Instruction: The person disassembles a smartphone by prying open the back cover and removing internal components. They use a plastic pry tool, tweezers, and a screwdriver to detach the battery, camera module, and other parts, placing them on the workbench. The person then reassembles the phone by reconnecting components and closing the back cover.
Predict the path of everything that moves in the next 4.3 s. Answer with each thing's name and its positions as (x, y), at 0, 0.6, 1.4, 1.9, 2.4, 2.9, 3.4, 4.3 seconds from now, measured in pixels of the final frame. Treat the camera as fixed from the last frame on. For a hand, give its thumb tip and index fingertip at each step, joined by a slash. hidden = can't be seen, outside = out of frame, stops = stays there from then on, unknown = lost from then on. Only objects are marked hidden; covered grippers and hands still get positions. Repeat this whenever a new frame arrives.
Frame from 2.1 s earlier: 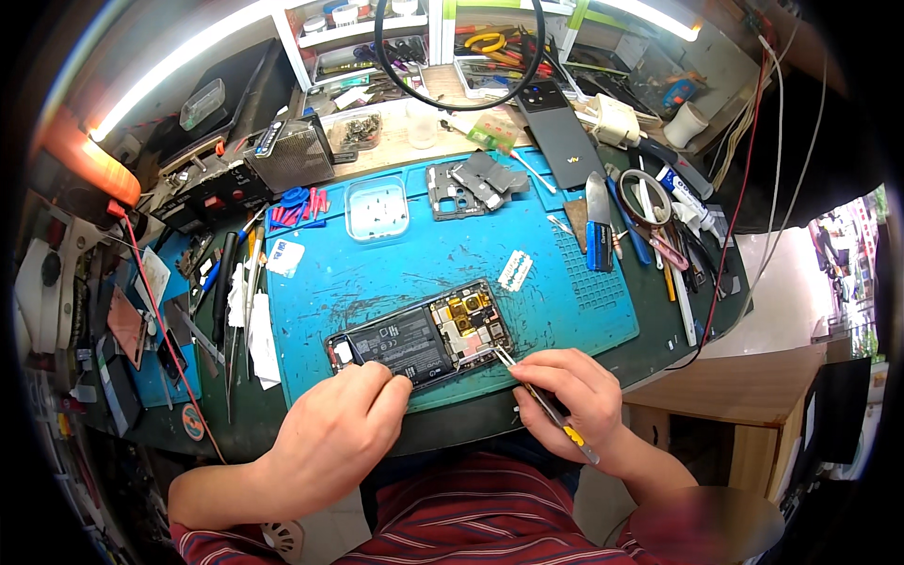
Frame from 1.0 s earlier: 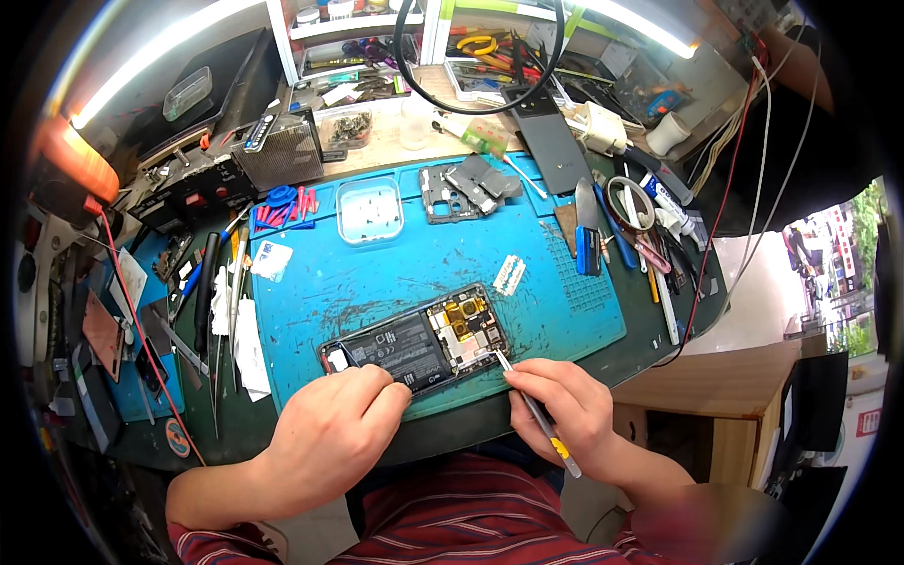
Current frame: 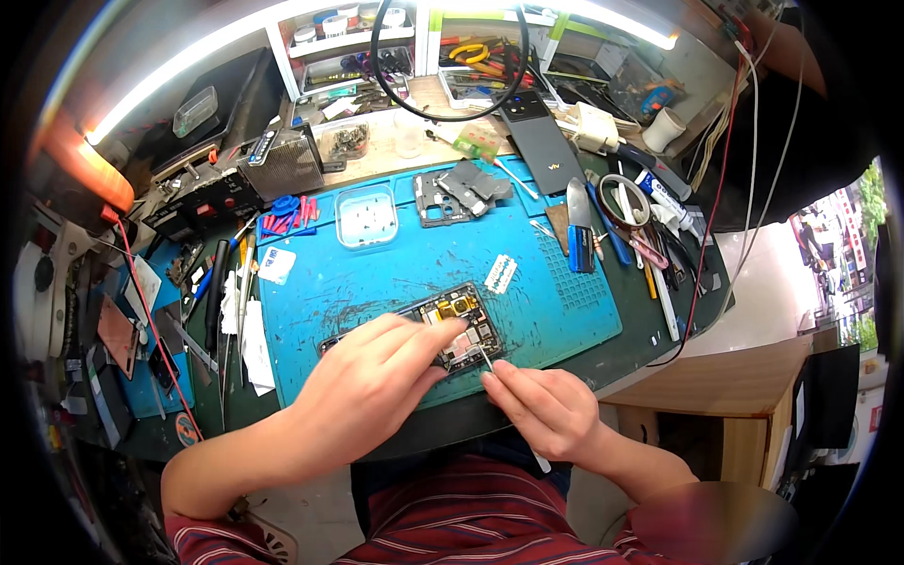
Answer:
opened smartphone with exposed battery and board: (421, 325) (402, 326) (396, 333) (391, 318) (397, 323) (414, 335) (439, 334) (435, 348)
metal tweezers with yellow band: (514, 410) (582, 337) (580, 317) stops
left hand: (440, 377)/(459, 333) (418, 372)/(438, 338) (402, 375)/(413, 347) (433, 357)/(442, 330) (437, 367)/(439, 337) (426, 417)/(448, 403) (401, 390)/(408, 365) (348, 318)/(343, 273)
right hand: (507, 397)/(492, 377) (573, 327)/(560, 290) (623, 272)/(633, 254) (448, 374)/(463, 365) (447, 374)/(458, 368) (497, 356)/(491, 342) (420, 84)/(422, 76) (526, 85)/(539, 90)

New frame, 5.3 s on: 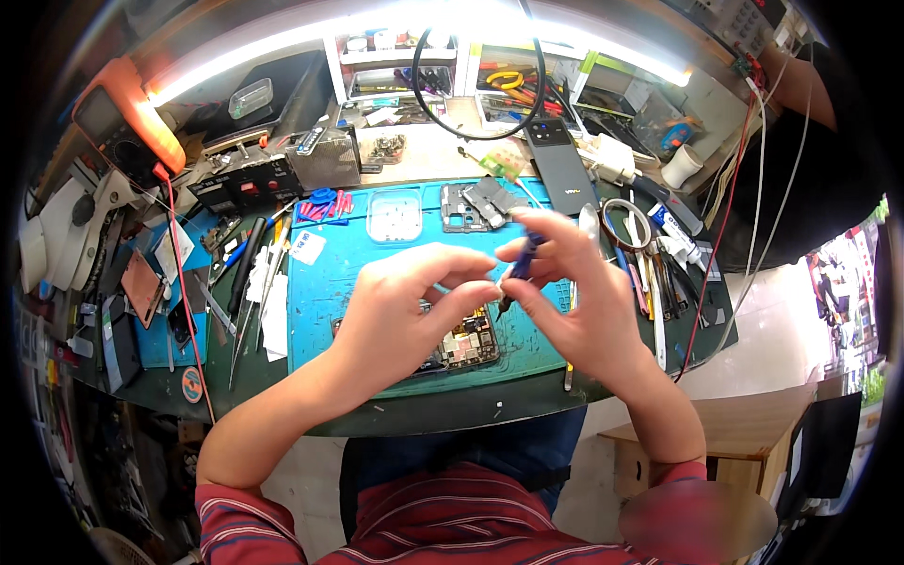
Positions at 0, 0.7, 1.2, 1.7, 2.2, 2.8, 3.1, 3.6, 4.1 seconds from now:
opened smartphone with exposed battery and board: (446, 347) (450, 363) (448, 364) (449, 366) (446, 362) (444, 361) (442, 360) (442, 359) (450, 357)
blue precision screwdriver: (520, 268) (484, 308) (478, 318) (473, 316) (480, 310) (479, 310) (479, 309) (481, 308) (501, 314)
left hand: (481, 296)/(484, 281) (444, 345)/(465, 326) (445, 345)/(463, 328) (448, 342)/(458, 325) (444, 334)/(456, 318) (440, 332)/(452, 318) (439, 332)/(454, 317) (442, 332)/(454, 318) (451, 346)/(453, 329)
right hand: (506, 290)/(513, 217) (473, 326)/(469, 266) (470, 334)/(458, 279) (468, 330)/(454, 284) (490, 321)/(456, 266) (484, 326)/(463, 261) (476, 328)/(461, 259) (468, 335)/(464, 258) (481, 334)/(497, 255)

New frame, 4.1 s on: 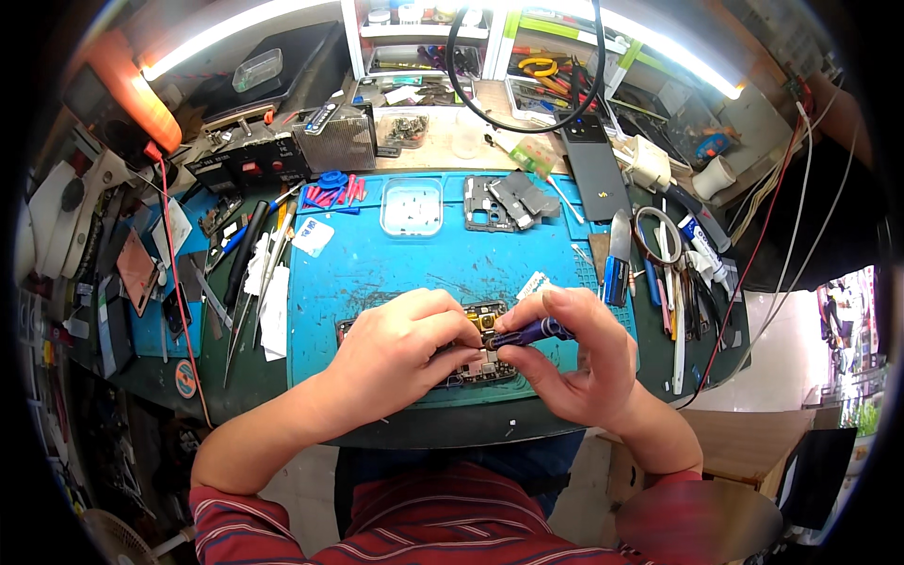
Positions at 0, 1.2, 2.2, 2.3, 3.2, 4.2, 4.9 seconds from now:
opened smartphone with exposed battery and board: (463, 366) (428, 352) (442, 356) (442, 357) (443, 346) (438, 343) (418, 287)
metal tweezers with yellow band: hidden (596, 357) (610, 401) (610, 401) (576, 415) (562, 409) (594, 397)
blue precision screwdriver: (528, 333) (647, 299) stops
left hand: (466, 355)/(470, 339) outside (419, 351)/(456, 329) (419, 355)/(454, 330) (403, 404)/(453, 376) (411, 398)/(423, 307) (402, 291)/(412, 248)
right hand: (502, 351)/(537, 274) (600, 348)/(590, 323) (580, 411)/(591, 383) (578, 413)/(589, 385) (543, 409)/(546, 381) (527, 415)/(529, 387) (551, 391)/(571, 356)

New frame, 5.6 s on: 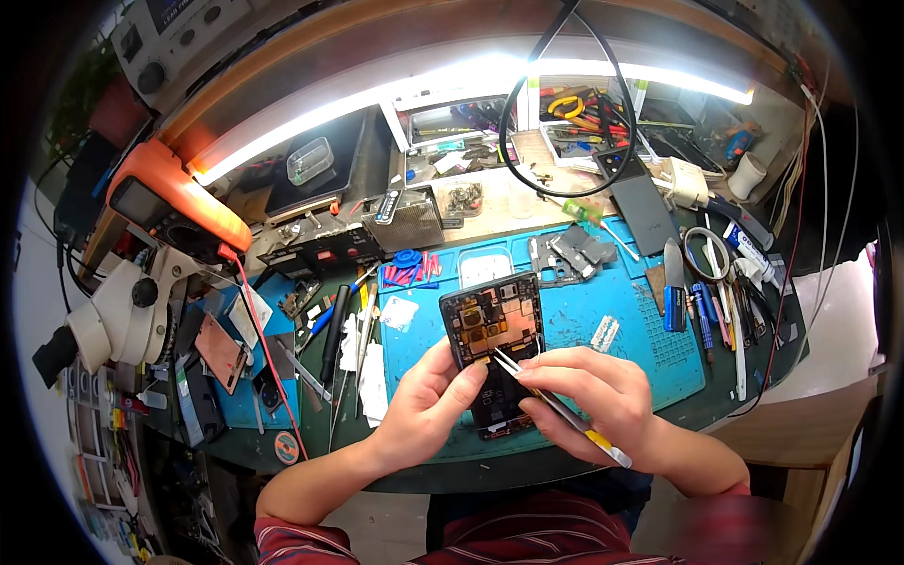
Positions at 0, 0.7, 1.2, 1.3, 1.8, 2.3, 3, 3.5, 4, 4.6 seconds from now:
opened smartphone with exposed battery and board: (499, 356) (500, 356) (495, 355) (495, 355) (497, 361) (488, 368) (481, 372) (482, 373) (486, 373) (500, 400)
metal tweezers with yellow band: (562, 408) (571, 399) (563, 404) (565, 402) (565, 402) (622, 378) (587, 395) (606, 384) (569, 388) (623, 352)
left hand: (477, 372)/(496, 328) (480, 375)/(499, 330) (477, 375)/(496, 331) (475, 374)/(495, 332) (476, 369)/(495, 335) (477, 365)/(485, 334) (483, 369)/(486, 336) (485, 370)/(488, 334) (486, 375)/(492, 339) (501, 390)/(504, 353)
right hand: (526, 402)/(526, 376) (530, 399)/(526, 372) (523, 397)/(521, 375) (525, 397)/(519, 371) (529, 394)/(527, 372) (585, 365)/(585, 343) (554, 380)/(547, 364) (571, 361)/(564, 341) (534, 373)/(530, 354) (582, 349)/(573, 313)

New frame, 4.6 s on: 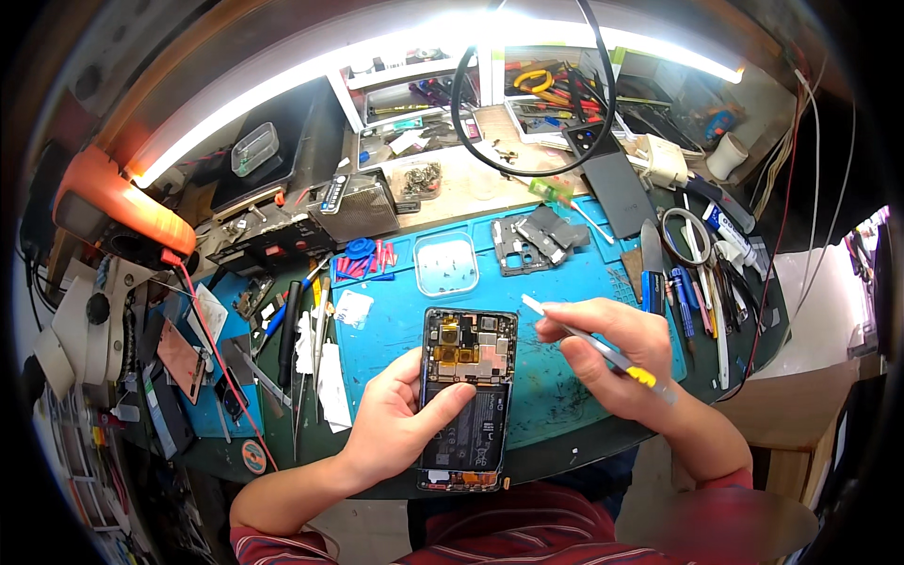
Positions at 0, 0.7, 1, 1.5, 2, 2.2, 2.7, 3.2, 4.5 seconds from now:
metal tweezers with yellow band: (600, 349) (593, 369) (588, 374) (604, 350) (603, 346) (602, 361) (602, 350) (607, 352) (533, 401)
left hand: (467, 391)/(469, 349) (471, 402)/(475, 360) (471, 403)/(478, 363) (468, 403)/(476, 364) (471, 405)/(479, 363) (472, 402)/(481, 360) (474, 398)/(483, 359) (475, 396)/(483, 355) (476, 393)/(488, 362)
right hand: (555, 345)/(544, 307) (548, 365)/(542, 341) (549, 364)/(537, 343) (550, 360)/(543, 342) (552, 358)/(543, 341) (549, 362)/(539, 345) (551, 359)/(541, 342) (556, 362)/(547, 339) (492, 404)/(484, 377)

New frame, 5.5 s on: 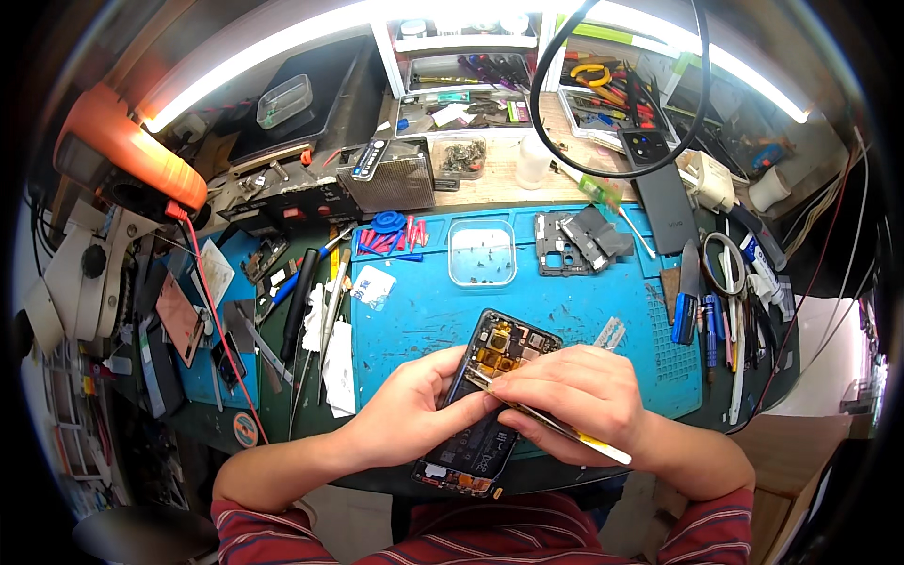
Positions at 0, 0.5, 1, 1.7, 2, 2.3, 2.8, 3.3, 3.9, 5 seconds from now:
opened smartphone with exposed battery and board: (486, 403) (489, 402) (487, 401) (466, 354) (469, 369) (467, 376) (468, 378) (473, 378) (479, 374) (475, 371)
metal tweezers with yellow band: (548, 418) (555, 417) (557, 407) (621, 366) (581, 397) (574, 380) (582, 379) (589, 378) (607, 436) (540, 454)
left hand: (495, 399)/(507, 365) (496, 403)/(509, 362) (492, 399)/(507, 363) (471, 384)/(474, 309) (483, 408)/(464, 300) (481, 418)/(463, 311) (480, 417)/(462, 311) (482, 426)/(465, 313) (488, 436)/(462, 276) (484, 436)/(454, 280)
right hand: (503, 413)/(505, 393) (512, 408)/(508, 394) (509, 404)/(508, 379) (567, 364)/(577, 330) (528, 389)/(530, 360) (517, 372)/(523, 340) (526, 369)/(529, 339) (533, 369)/(535, 342) (552, 418)/(553, 411) (489, 442)/(488, 428)

